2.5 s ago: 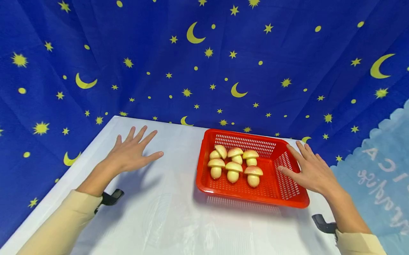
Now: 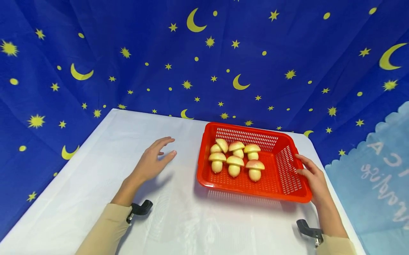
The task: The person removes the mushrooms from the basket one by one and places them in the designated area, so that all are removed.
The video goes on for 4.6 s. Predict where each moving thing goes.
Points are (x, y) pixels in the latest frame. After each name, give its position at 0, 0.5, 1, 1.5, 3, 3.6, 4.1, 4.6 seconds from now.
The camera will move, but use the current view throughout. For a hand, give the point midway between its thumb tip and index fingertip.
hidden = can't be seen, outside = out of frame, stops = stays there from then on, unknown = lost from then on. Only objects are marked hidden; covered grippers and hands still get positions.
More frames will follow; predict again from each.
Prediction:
left hand: (173, 147) (186, 143) (208, 134) (218, 135) (254, 142) (256, 145) (255, 149) (252, 151)

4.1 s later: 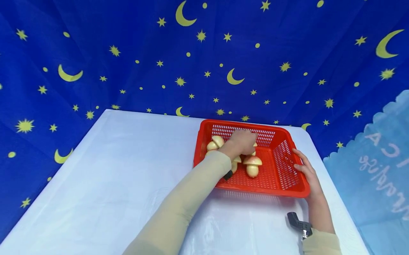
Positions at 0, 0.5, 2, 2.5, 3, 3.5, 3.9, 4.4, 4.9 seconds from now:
cream toy mushroom: (254, 148) (253, 148) (243, 137) (235, 133) (229, 129) (217, 126) (202, 122) (188, 125) (176, 133)
left hand: (252, 145) (249, 147) (243, 132) (236, 129) (228, 124) (215, 119) (201, 117) (186, 120) (176, 128)

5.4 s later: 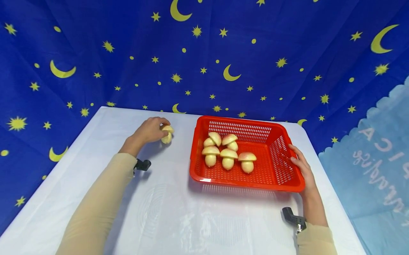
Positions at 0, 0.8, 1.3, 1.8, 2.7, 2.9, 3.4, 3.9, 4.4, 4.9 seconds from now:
left hand: (166, 129) (164, 130) (164, 129) (173, 121) (202, 119) (207, 119) (220, 123) (233, 126) (243, 134) (252, 147)

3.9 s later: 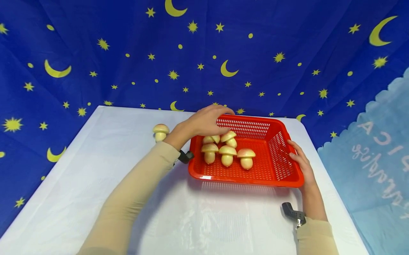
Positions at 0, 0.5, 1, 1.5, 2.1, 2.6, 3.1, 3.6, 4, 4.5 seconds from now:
cream toy mushroom with pinkish cap: (246, 158) (246, 158) (246, 158) (246, 158) (248, 159) (248, 159) (248, 159) (249, 157) (248, 149) (242, 147)
left hand: (231, 123) (241, 131) (250, 144) (253, 151) (248, 155) (247, 155) (248, 154) (251, 152) (253, 146) (247, 144)

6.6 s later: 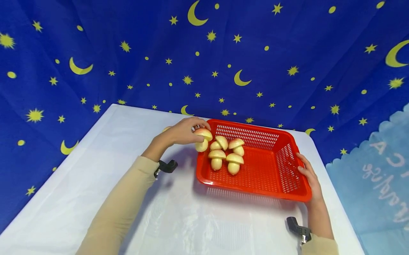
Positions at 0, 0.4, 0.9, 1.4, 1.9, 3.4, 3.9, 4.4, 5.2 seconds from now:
cream toy mushroom with pinkish cap: (203, 140) (189, 139) (181, 145) (175, 150) (171, 152) (165, 150) stops
left hand: (204, 135) (190, 134) (183, 140) (177, 146) (173, 148) (168, 148) stops

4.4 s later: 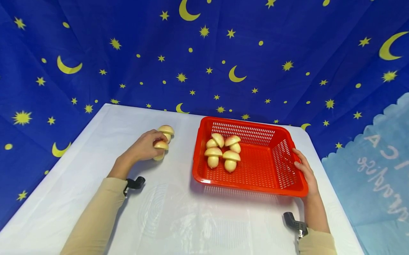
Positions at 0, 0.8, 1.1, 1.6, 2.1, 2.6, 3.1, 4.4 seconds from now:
left hand: (163, 146) (163, 147) (164, 146) (167, 138) (179, 130) (192, 129) (208, 129) (236, 132)

